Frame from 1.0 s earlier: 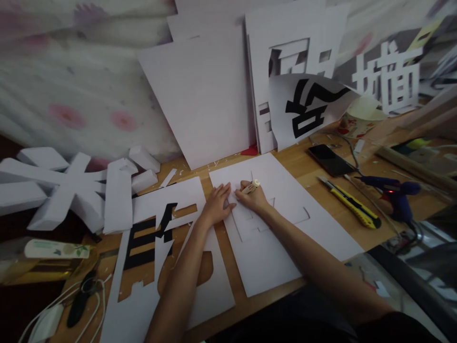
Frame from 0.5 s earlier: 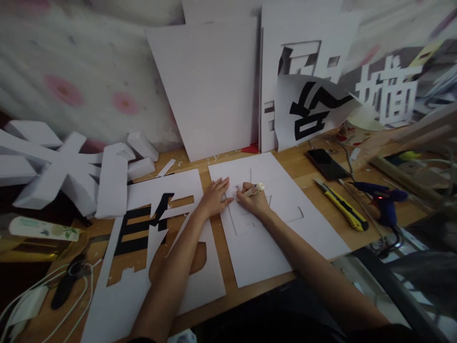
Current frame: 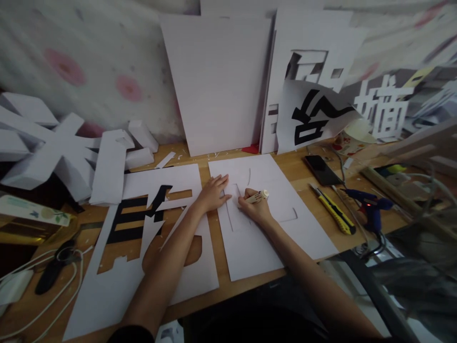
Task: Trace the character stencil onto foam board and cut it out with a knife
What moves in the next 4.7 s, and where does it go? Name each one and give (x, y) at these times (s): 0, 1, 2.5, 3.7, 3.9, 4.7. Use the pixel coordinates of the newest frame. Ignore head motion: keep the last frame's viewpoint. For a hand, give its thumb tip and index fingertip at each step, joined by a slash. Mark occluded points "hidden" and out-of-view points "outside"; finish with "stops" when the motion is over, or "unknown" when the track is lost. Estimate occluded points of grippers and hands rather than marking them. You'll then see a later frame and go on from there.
cream multicolor pen: (256, 197) (244, 190) (268, 189) (263, 192) stops
left hand: (231, 196)/(231, 181) (235, 217)/(231, 179) (237, 216)/(233, 175) (235, 212)/(231, 173) stops
right hand: (236, 195)/(240, 199) (237, 199)/(242, 201) (250, 187)/(258, 195) (246, 188)/(255, 197) stops

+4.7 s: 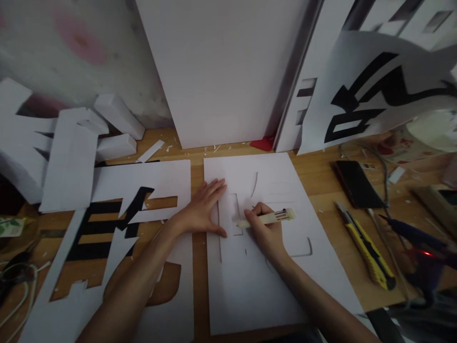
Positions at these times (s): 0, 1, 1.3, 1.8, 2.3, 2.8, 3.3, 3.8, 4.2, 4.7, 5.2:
cream multicolor pen: (267, 218) (317, 211) (359, 218) outside (330, 210) (252, 186) (250, 188) (252, 196) (256, 210) (258, 225) (256, 219)
right hand: (245, 209)/(255, 223) (287, 197)/(297, 211) (326, 197)/(339, 217) outside unknown

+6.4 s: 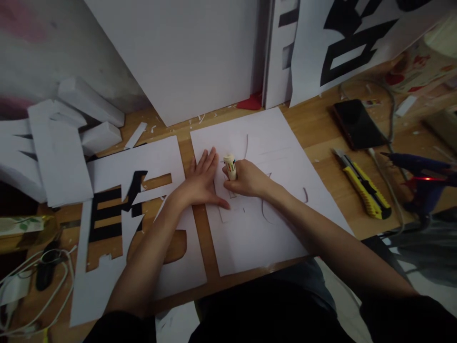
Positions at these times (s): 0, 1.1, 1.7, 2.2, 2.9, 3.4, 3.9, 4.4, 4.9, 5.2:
cream multicolor pen: (231, 170) (221, 185) (217, 170) (217, 162) (217, 155) (236, 130) (250, 141) (243, 149) (239, 153) (237, 159)
right hand: (230, 184)/(235, 182) (221, 195)/(225, 195) (218, 181)/(218, 183) (218, 173)/(223, 173) (214, 164)/(220, 163) (214, 142)/(231, 143) (230, 140)/(243, 148) (224, 149)/(235, 156) (221, 152)/(234, 159) (220, 158)/(235, 162)

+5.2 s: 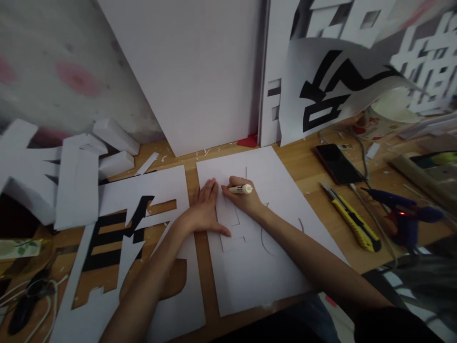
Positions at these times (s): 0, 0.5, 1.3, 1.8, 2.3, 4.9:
cream multicolor pen: (239, 190) (241, 189) (240, 190) (237, 190) (229, 189) hidden
left hand: (232, 238)/(219, 183) (232, 238)/(219, 181) (232, 237)/(218, 183) (232, 234)/(218, 183) (232, 239)/(218, 183) outside
right hand: (223, 188)/(236, 192) (229, 188)/(238, 191) (225, 185)/(235, 192) (221, 186)/(231, 193) (221, 188)/(226, 192) unknown

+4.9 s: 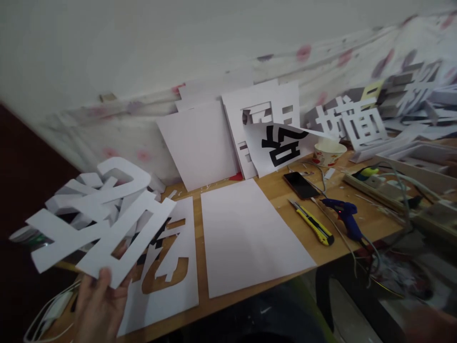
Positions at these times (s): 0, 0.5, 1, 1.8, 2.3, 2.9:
cream multicolor pen: hidden (294, 230) (288, 235) stops
white cut-out character stencil: (104, 221) (229, 149) (268, 148) stops
left hand: (118, 261)/(113, 250) (206, 161)/(202, 166) (253, 140)/(250, 138) (246, 142)/(247, 139) (248, 142)/(249, 139) (250, 147)/(252, 151)

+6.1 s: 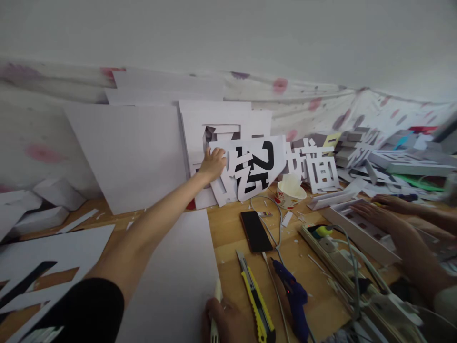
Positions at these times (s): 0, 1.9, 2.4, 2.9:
cream multicolor pen: (216, 317) (253, 204) (263, 206) (271, 207)
paper sheet printed with a black character: (253, 166) (248, 157) stops
right hand: (212, 313)/(207, 312) (239, 219)/(242, 218) unknown

